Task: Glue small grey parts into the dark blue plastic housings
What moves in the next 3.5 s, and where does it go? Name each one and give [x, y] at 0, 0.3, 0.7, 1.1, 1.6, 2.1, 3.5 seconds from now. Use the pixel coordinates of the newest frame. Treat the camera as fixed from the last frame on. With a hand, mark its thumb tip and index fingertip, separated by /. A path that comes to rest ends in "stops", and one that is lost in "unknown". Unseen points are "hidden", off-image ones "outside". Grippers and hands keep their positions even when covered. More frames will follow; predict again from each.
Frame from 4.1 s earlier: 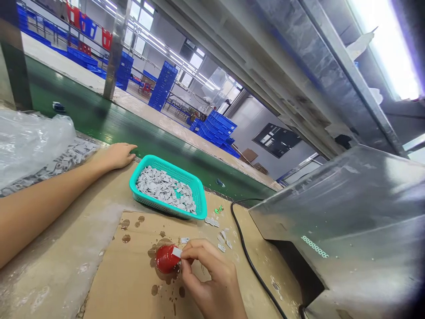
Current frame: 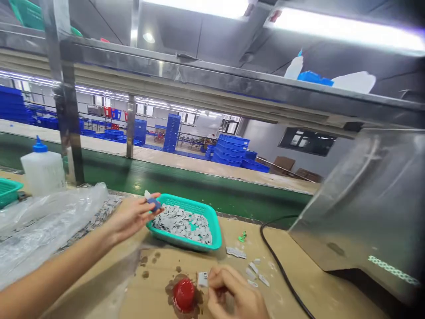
dark blue housing with grey tip: [153, 202] [177, 260] [182, 268] [181, 269] [178, 267] [183, 277] [142, 179]
small flat grey part: hidden [206, 264] [195, 266] [191, 266] hidden hidden hidden
left hand: [154, 203]/[158, 195] [180, 269]/[181, 254] [189, 279]/[184, 263] [187, 277]/[183, 260] [184, 273]/[181, 257] [187, 282]/[185, 265] [142, 171]/[143, 172]

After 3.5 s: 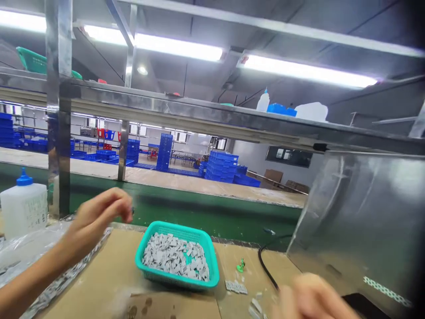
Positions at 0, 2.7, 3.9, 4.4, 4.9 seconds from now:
dark blue housing with grey tip: [131, 211] [71, 202] hidden hidden hidden
dark blue housing with grey tip: [269, 232] [269, 232] [269, 232] [269, 232] [183, 213]
small flat grey part: hidden hidden [186, 239] [195, 246] [207, 308]
left hand: [131, 201]/[133, 201] [148, 235]/[152, 226] [189, 239]/[186, 237] [186, 227]/[189, 210] [186, 208]/[185, 206]

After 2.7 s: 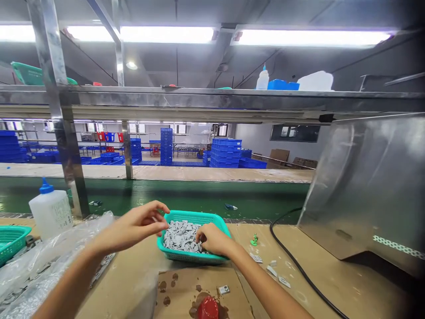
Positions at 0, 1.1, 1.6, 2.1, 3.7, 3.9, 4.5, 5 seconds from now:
dark blue housing with grey tip: [231, 207] [231, 207] [231, 207] [194, 203] [192, 232] [190, 242] [194, 245] [194, 249]
small flat grey part: hidden [202, 226] [211, 230] [229, 281] hidden hidden [205, 238] [201, 245]
left hand: [167, 225]/[169, 217] [204, 225]/[201, 224] [200, 215]/[201, 199] [197, 199]/[195, 197] [196, 239]/[196, 227] [200, 253]/[193, 237] [206, 256]/[186, 249] [206, 258]/[186, 249]
right hand: [194, 240]/[197, 243] [206, 228]/[203, 230] [216, 231]/[211, 232] [241, 285]/[233, 288] unknown

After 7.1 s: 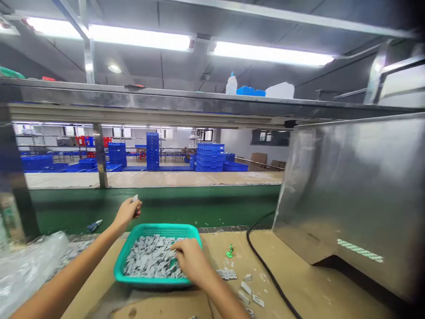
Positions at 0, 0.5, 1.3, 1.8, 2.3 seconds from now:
dark blue housing with grey tip: [136, 204] [100, 260] [96, 269] [104, 271] [110, 286]
small flat grey part: hidden [148, 250] outside outside outside
left hand: [147, 206]/[147, 209] [139, 254]/[134, 252] [138, 265]/[135, 259] [141, 262]/[145, 248] [146, 285]/[148, 268]
right hand: [179, 256]/[167, 253] [149, 250]/[152, 252] outside outside outside

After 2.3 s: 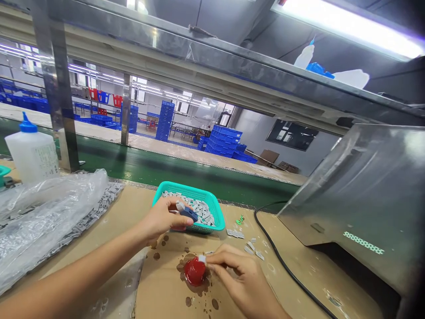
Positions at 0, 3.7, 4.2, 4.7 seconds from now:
dark blue housing with grey tip: [187, 213] [111, 162] [111, 162] hidden
left hand: [195, 223]/[192, 213] [202, 197]/[202, 191] unknown

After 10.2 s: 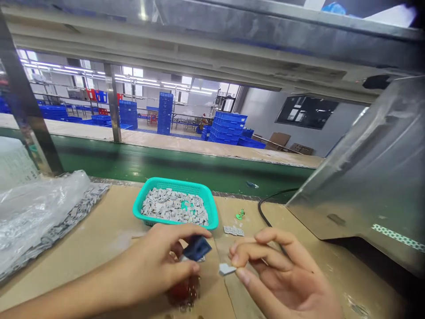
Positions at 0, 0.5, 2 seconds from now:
dark blue housing with grey tip: [197, 249] [198, 265] [150, 185]
small flat grey part: [227, 269] [211, 273] hidden
left hand: [198, 269]/[209, 238] [199, 284]/[219, 247] [153, 180]/[160, 177]
right hand: [239, 262]/[251, 248] [223, 267]/[239, 243] [198, 218]/[189, 220]

